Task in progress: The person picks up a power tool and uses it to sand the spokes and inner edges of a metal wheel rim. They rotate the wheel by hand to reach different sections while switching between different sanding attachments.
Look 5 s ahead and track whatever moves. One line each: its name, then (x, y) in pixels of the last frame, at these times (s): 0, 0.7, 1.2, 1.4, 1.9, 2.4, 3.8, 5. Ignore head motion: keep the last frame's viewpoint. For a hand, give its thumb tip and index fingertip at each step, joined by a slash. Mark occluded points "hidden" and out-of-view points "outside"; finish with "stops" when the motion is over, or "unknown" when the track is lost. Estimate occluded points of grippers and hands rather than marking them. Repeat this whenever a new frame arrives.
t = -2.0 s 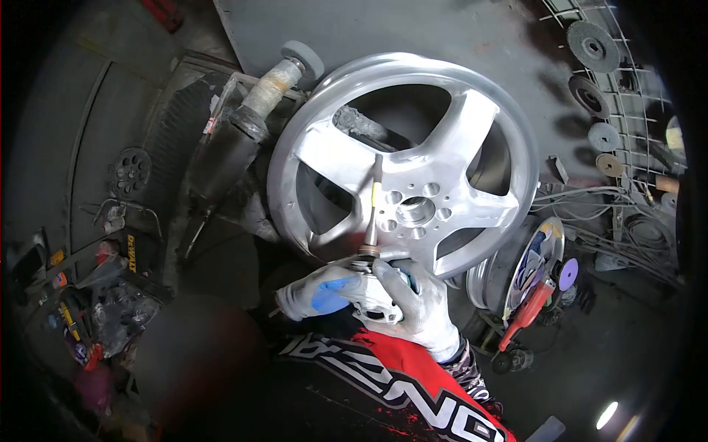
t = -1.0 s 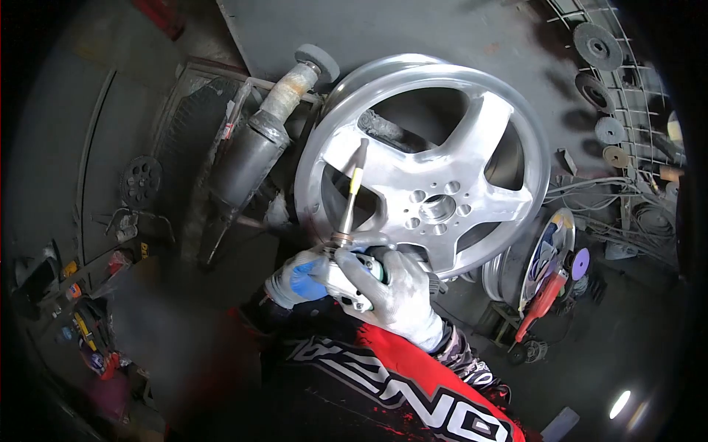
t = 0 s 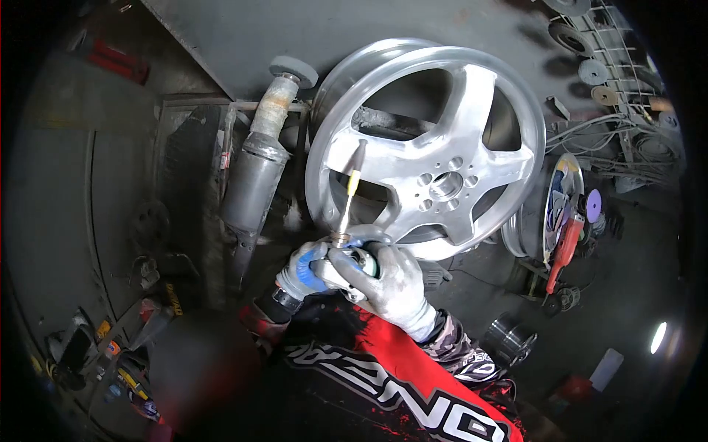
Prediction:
angle grinder with long sanding attachment: (338, 271) (374, 266) (362, 265) (371, 266) (330, 261) (355, 271) (369, 268) (351, 272)
left hand: (347, 250)/(339, 238) (365, 252)/(364, 248) (358, 254)/(355, 244) (363, 256)/(364, 251) (347, 229)/(339, 230) (353, 240)/(372, 235) (338, 275)/(358, 252) (339, 257)/(369, 243)
right hand: (352, 284)/(340, 251) (390, 276)/(381, 250) (381, 274)/(370, 253) (386, 278)/(377, 252) (348, 271)/(330, 248) (371, 286)/(362, 254) (362, 307)/(378, 233) (355, 307)/(358, 238)

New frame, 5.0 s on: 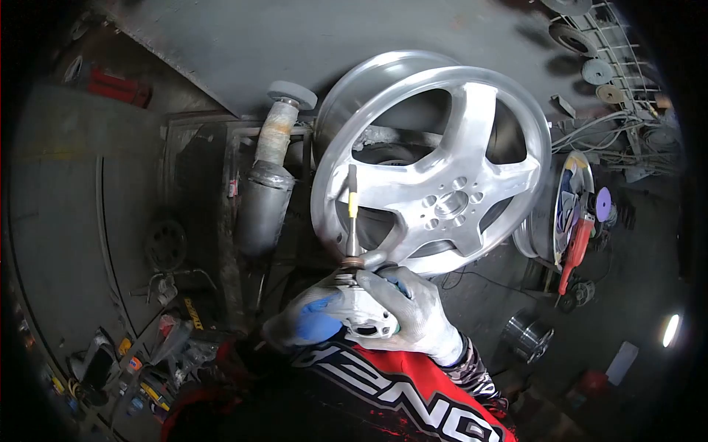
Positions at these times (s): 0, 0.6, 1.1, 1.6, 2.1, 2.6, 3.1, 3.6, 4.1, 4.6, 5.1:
angle grinder with long sanding attachment: (358, 303) (386, 300) (406, 292) (364, 294) (424, 281) (371, 291) (358, 284) (352, 280) (425, 273) (428, 272) (424, 283)
left hand: (346, 288)/(375, 271) (370, 283)/(391, 269) (367, 282)/(396, 276) (337, 293)/(367, 279) (394, 280)/(428, 260) (350, 299)/(370, 281) (330, 273)/(359, 270) (327, 278)/(349, 263) (378, 269)/(415, 259) (396, 294)/(421, 260) (405, 292)/(419, 270)
right hand: (363, 334)/(362, 274) (389, 334)/(389, 274) (394, 332)/(412, 258) (375, 333)/(370, 255) (409, 328)/(429, 245) (384, 328)/(380, 249) (364, 328)/(371, 241) (353, 324)/(364, 235) (412, 319)/(428, 235) (419, 319)/(433, 235) (420, 326)/(426, 245)

